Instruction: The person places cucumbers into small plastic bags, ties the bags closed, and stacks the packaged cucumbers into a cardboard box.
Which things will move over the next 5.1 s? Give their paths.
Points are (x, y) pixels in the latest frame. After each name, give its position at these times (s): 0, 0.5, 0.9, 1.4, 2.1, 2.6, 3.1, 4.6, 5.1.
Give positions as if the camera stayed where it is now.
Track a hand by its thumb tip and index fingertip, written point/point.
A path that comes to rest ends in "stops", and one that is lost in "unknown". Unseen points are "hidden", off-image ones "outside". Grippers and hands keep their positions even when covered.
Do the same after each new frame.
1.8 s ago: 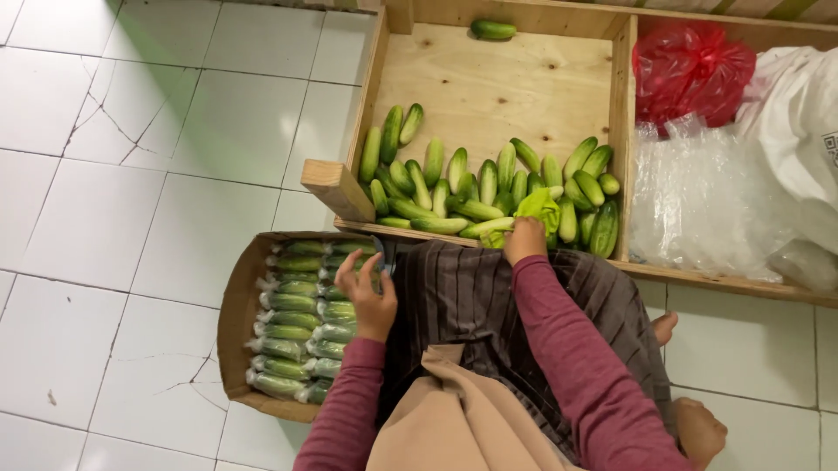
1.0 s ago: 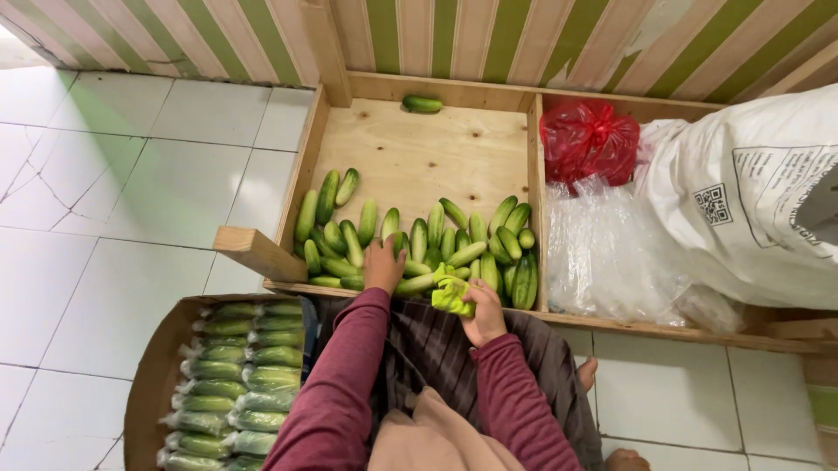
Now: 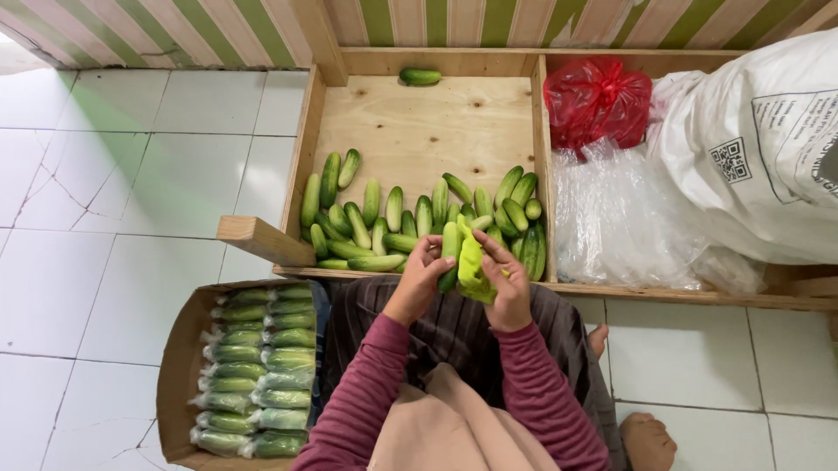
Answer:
lime green cloth: (474, 266) (465, 255) (488, 267) (453, 276) (464, 272) (466, 273) (457, 281) (440, 302) (479, 292)
green cucumber: (449, 254) (459, 280) (471, 310) (453, 291) (458, 294) (464, 295) (455, 300) (438, 291) (467, 313)
left hand: (454, 259)/(449, 240) (457, 268)/(464, 267) (475, 285)/(477, 278) (450, 268)/(453, 264) (454, 273)/(461, 271) (467, 282)/(473, 265) (451, 274)/(461, 269) (432, 281)/(437, 264) (461, 298)/(475, 281)
right hand: (488, 261)/(480, 231) (462, 275)/(464, 239) (488, 255)/(480, 253) (450, 293)/(448, 258) (459, 285)/(463, 251) (471, 281)/(464, 251) (455, 286)/(453, 257) (441, 300)/(453, 260) (491, 269)/(478, 272)

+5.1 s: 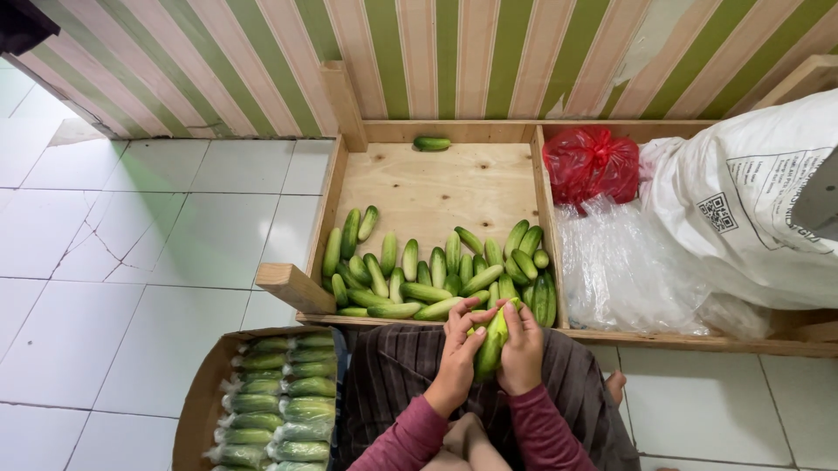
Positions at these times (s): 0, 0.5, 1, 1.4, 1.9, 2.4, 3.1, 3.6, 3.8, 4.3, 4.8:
lime green cloth: (499, 327) (459, 341) (492, 335) (488, 337) (470, 348) (463, 333) (477, 345) (472, 358) (475, 369) (472, 370) (485, 361)
green cucumber: (488, 348) (459, 323) (486, 343) (482, 345) (465, 335) (459, 333) (471, 338) (462, 338) (460, 341) (458, 334) (474, 339)
left hand: (483, 331)/(495, 316) (445, 314)/(435, 277) (486, 340)/(492, 316) (489, 338)/(489, 315) (454, 318)/(467, 303) (445, 311)/(456, 303) (459, 319)/(470, 297) (454, 320)/(466, 308) (460, 320)/(463, 309) (463, 311)/(453, 308) (477, 324)/(480, 317)
right hand: (509, 305)/(497, 309) (451, 335)/(467, 301) (501, 307)/(495, 286) (503, 305)/(485, 297) (473, 324)/(475, 294) (466, 327)/(456, 307) (482, 316)/(472, 301) (470, 320)/(467, 311) (473, 321)/(458, 317) (468, 324)/(452, 318) (491, 320)/(484, 310)

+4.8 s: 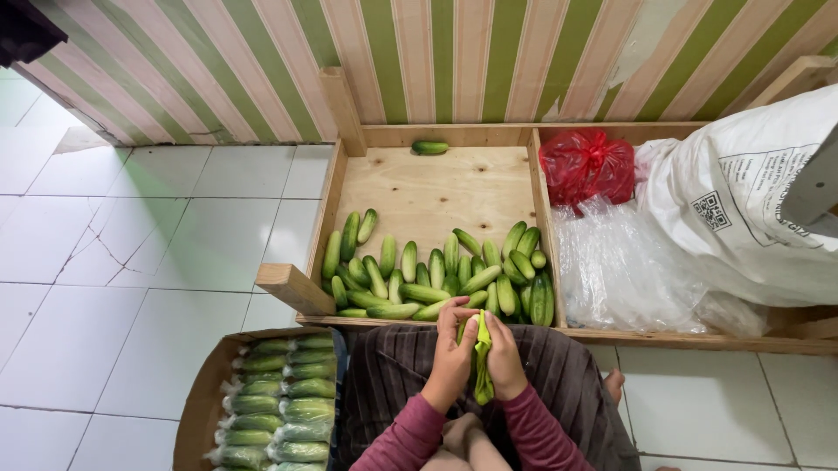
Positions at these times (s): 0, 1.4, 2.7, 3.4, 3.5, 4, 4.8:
lime green cloth: (483, 360) (463, 369) (452, 364) (475, 368) stops
green cucumber: (471, 338) (455, 337) (412, 345) (537, 330) (566, 323) (578, 319) (578, 326)
left hand: (474, 321)/(476, 314) (443, 309)/(457, 297) (390, 316)/(402, 314) (528, 294)/(531, 292) (547, 269)/(546, 269) (574, 270)/(556, 255) (553, 277)/(548, 269)
right hand: (489, 319)/(482, 309) (457, 328)/(443, 328) (454, 350)/(451, 337) (526, 333)/(528, 333) (553, 326)/(551, 329) (566, 319)/(563, 318) (564, 327)/(566, 326)

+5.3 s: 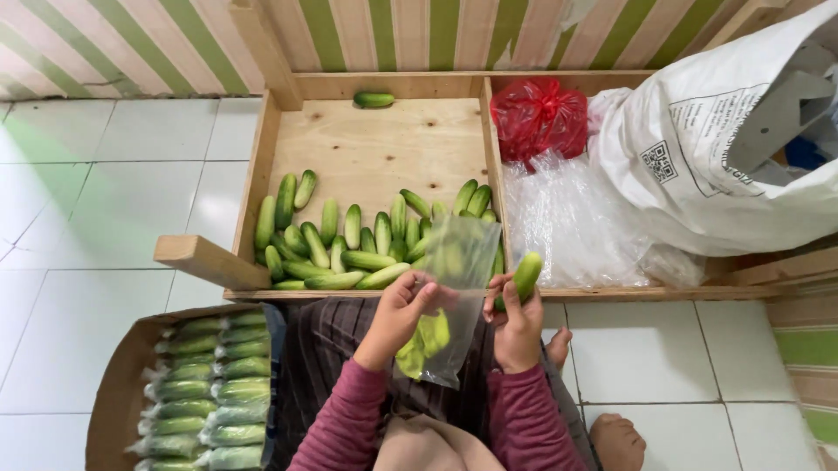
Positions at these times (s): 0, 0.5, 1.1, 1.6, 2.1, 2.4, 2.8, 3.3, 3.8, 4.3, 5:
green cucumber: (521, 281) (475, 289) (463, 311) (412, 351) (402, 374) (399, 384) (412, 336) (394, 339) (382, 341) (407, 369) (396, 318)
small clear plastic bag: (449, 298) (413, 328) (421, 332) (421, 359) (412, 394) (426, 389) (406, 281) (400, 286) (392, 295) (443, 323) (390, 259)
left hand: (436, 282)/(438, 282) (415, 317)/(415, 308) (419, 343)/(403, 323) (437, 377)/(432, 340) (422, 395)/(425, 367) (441, 415)/(442, 364) (430, 341)/(418, 317) (412, 333)/(403, 321) (395, 317)/(396, 318) (444, 377)/(445, 363) (407, 295)/(409, 281)
right hand: (510, 280)/(507, 276) (442, 297)/(456, 285) (469, 324)/(499, 301) (404, 355)/(417, 326) (422, 377)/(424, 377) (432, 390)/(433, 386) (432, 365)/(454, 298) (420, 366)/(416, 356) (438, 379)/(435, 380) (424, 326)/(430, 314) (437, 325)/(429, 307)

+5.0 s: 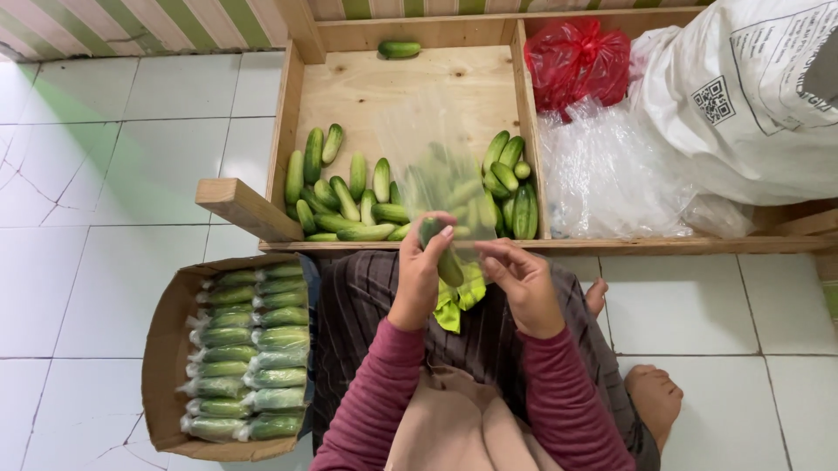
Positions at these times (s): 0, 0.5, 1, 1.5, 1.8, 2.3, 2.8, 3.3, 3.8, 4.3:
green cucumber: (441, 254) (444, 264) (440, 269) (443, 269) (441, 261) (435, 286) (447, 311) (462, 309) (477, 307) (492, 305)
small clear plastic bag: (435, 196) (433, 210) (431, 210) (422, 210) (407, 215) (400, 243) (454, 240) (480, 247) (487, 259) (486, 281)
left hand: (452, 231)/(453, 219) (438, 233)/(447, 234) (430, 223)/(445, 228) (434, 239)/(444, 220) (441, 237)/(429, 228) (406, 235)/(429, 236) (444, 262)/(459, 226) (490, 267)/(473, 275) (473, 275)/(465, 270) (471, 279)/(469, 268)
right hand: (483, 259)/(473, 243) (486, 256)/(482, 243) (442, 280)/(440, 262) (447, 280)/(446, 263) (437, 284)/(453, 249) (441, 296)/(432, 282) (457, 249)/(467, 215) (495, 209)/(492, 217) (532, 238)/(525, 234) (515, 240)/(520, 222)

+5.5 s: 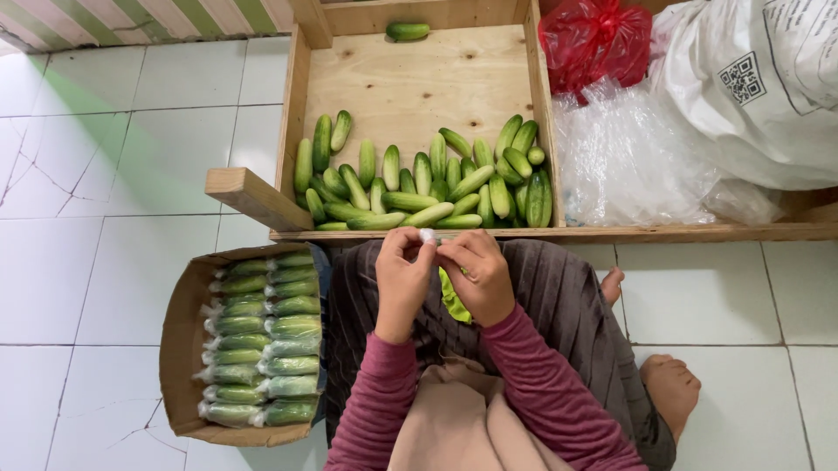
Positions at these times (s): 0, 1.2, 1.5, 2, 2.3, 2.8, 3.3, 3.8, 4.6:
green cucumber: hidden (458, 289) (464, 285) (446, 286) (448, 283) (430, 291) (425, 303) (404, 308) (365, 306)
small clear plastic bag: (429, 239) (454, 277) (457, 273) (442, 273) (443, 271) (427, 278) (425, 291) (405, 297) (360, 295)
left hand: (432, 241)/(427, 239) (447, 253)/(442, 252) (458, 258)/(443, 255) (446, 260)/(439, 250) (444, 259)/(435, 250) (420, 249)/(418, 239) (426, 250)/(420, 240) (412, 260)/(408, 247) (355, 285)/(327, 251)
right hand: (433, 251)/(439, 254) (448, 240)/(450, 245) (453, 234)/(455, 243) (438, 252)/(433, 235) (441, 248)/(439, 232) (429, 254)/(430, 251) (431, 250)/(425, 241) (412, 243)/(410, 252) (361, 250)/(352, 251)

